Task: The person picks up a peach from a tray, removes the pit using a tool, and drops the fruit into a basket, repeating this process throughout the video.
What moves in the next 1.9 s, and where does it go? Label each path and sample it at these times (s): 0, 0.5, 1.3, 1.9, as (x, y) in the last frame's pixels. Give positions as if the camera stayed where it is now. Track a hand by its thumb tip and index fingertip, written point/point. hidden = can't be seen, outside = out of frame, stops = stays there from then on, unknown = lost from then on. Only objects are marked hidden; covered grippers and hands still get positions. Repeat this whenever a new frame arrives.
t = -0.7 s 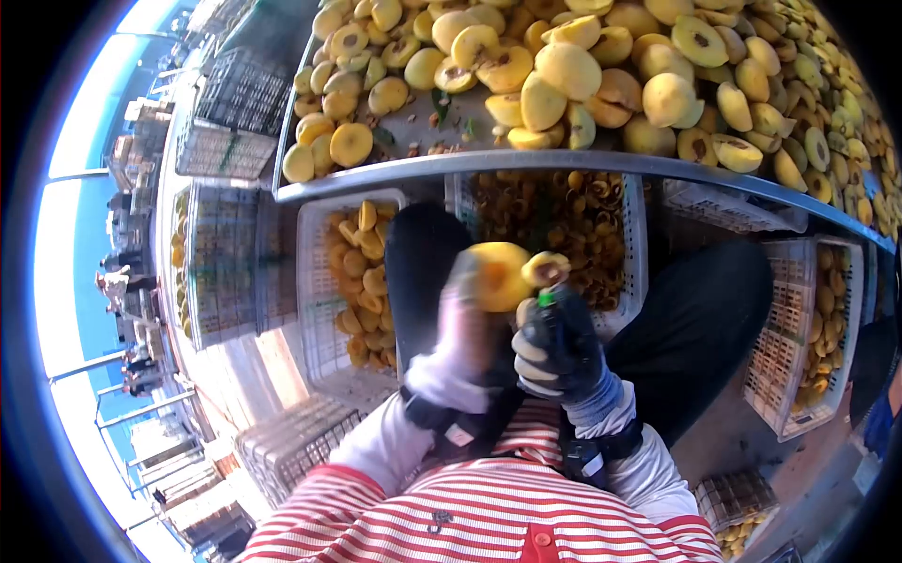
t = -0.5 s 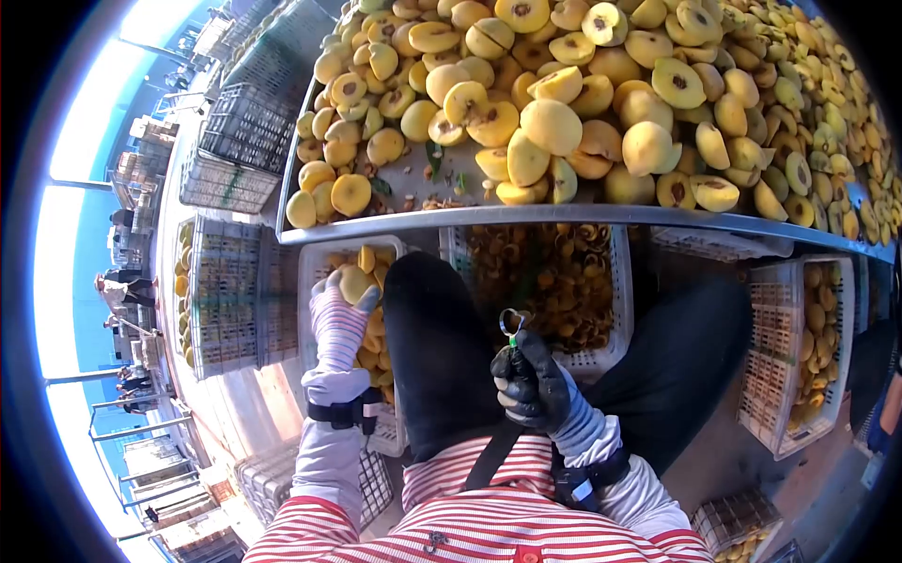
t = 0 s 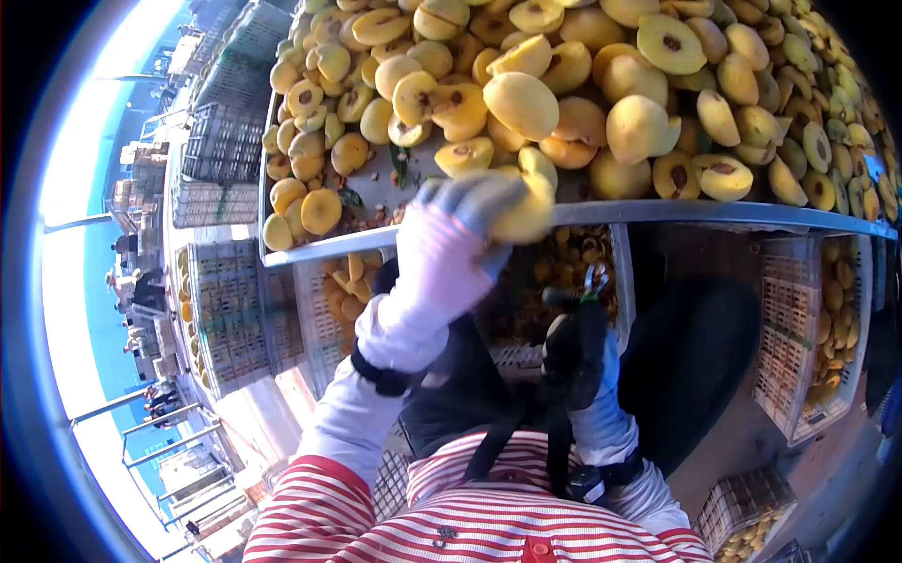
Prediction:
green-handled pitting tool: (591, 293) (551, 314) (541, 357) (524, 379)
yellow peach half: (513, 208) (498, 326) (499, 339) (484, 340)
reddish-brown peach pit: hidden (505, 333) (521, 354) (523, 353)
left hand: (505, 229)/(515, 188) (480, 309)/(508, 286) (497, 341)/(497, 308) (445, 327)/(467, 311)
right hand: (557, 324)/(543, 316) (531, 332)/(533, 312) (522, 382)/(542, 346) (538, 365)/(507, 408)

